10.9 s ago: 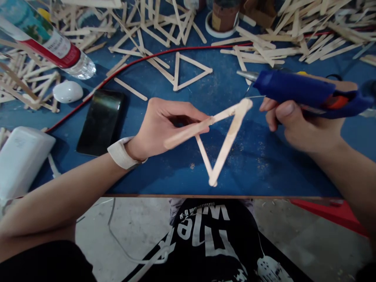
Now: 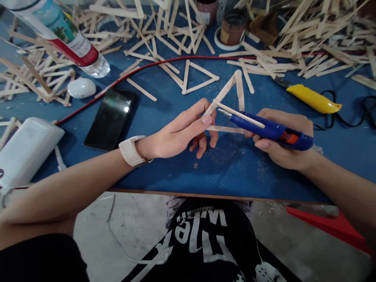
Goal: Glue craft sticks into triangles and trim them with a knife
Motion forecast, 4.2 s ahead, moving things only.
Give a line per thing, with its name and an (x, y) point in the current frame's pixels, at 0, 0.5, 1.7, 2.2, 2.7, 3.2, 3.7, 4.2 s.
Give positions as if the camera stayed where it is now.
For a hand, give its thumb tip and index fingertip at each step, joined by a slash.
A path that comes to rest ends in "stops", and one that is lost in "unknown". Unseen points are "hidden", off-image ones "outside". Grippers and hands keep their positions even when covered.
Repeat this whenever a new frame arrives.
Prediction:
blue hot glue gun: (273, 131) (274, 133) (274, 133) (268, 143) (262, 150) (262, 150) stops
craft stick triangle with upright stick: (229, 108) (228, 108) (221, 103) (220, 109) (221, 110) stops
left hand: (222, 117)/(208, 126) (215, 113)/(208, 126) (224, 118)/(212, 127) (227, 129)/(216, 136) (228, 142)/(219, 140) (228, 143)/(219, 140) (227, 145)/(219, 140) (226, 142)/(218, 140)
right hand: (247, 145)/(250, 138) (251, 150)/(252, 140) (254, 151)/(254, 140) (237, 157)/(255, 145) (233, 161)/(252, 148) (232, 162)/(252, 149) (233, 159)/(253, 148) (236, 162)/(256, 148)

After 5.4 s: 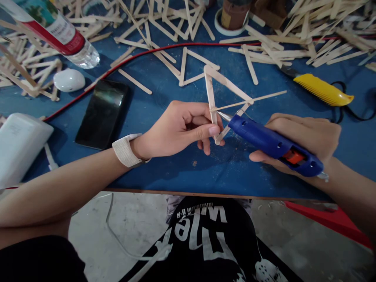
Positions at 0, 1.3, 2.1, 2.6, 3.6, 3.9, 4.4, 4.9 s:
blue hot glue gun: (274, 145) (287, 137) (279, 135) (279, 135) (277, 137) (278, 137) (278, 139) (354, 51)
craft stick triangle with upright stick: (224, 102) (225, 98) (224, 100) (224, 100) (223, 101) (224, 101) (224, 102) (223, 93)
left hand: (229, 132)/(219, 134) (229, 133)/(220, 133) (229, 132)/(219, 134) (229, 132)/(218, 136) (231, 127)/(217, 136) (232, 129)/(219, 136) (230, 134)/(218, 137) (227, 117)/(218, 128)
right hand: (240, 155)/(262, 143) (250, 157)/(269, 138) (246, 152)/(263, 136) (244, 155)/(262, 136) (244, 158)/(260, 136) (244, 159)/(260, 136) (249, 165)/(261, 141) (338, 64)/(310, 81)

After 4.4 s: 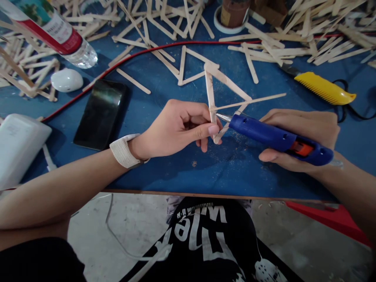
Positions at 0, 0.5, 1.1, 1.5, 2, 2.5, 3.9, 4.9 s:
blue hot glue gun: (280, 139) (356, 49) (306, 87) stops
craft stick triangle with upright stick: (224, 102) (223, 92) (236, 97) (244, 132) (238, 181) (242, 184) hidden hidden
flat craft stick triangle: (194, 66) (194, 66) (194, 66) (194, 66) (194, 66) (194, 66) (187, 69) (204, 103)
left hand: (230, 134)/(218, 137) (227, 116)/(217, 128) (231, 121)/(217, 132) (231, 136)/(207, 145) (220, 169)/(198, 179) (216, 121)/(206, 154) (182, 88)/(187, 91) (186, 92)/(191, 95)
right hand: (250, 166)/(262, 141) (342, 62)/(312, 80) (284, 87)/(297, 70) (243, 137)/(254, 99) (258, 171)/(259, 150) (264, 162)/(260, 148) (236, 53)/(248, 37) (242, 50)/(256, 38)

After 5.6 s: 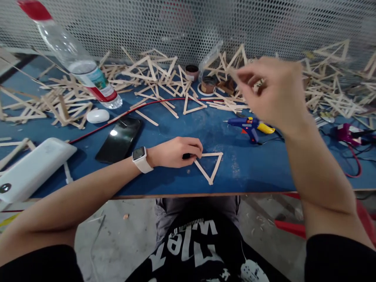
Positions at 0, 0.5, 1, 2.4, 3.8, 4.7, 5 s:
flat craft stick triangle: (209, 164) (210, 165) (209, 164) (206, 155) (204, 164) (203, 160) (203, 160)
single wooden craft stick: hidden hidden hidden (214, 139) (212, 150) (210, 149) (209, 147)
left hand: (197, 155)/(200, 162) (196, 155)/(200, 162) (197, 155)/(199, 161) (193, 148)/(198, 148) (191, 149)/(190, 154) (143, 139)/(138, 120) (138, 142)/(131, 132)
right hand: (237, 80)/(225, 84) (231, 83)/(228, 69) (230, 109)/(231, 107) (213, 137)/(212, 139) (208, 153)/(208, 153) (204, 154)/(202, 147) (203, 153)/(200, 144)

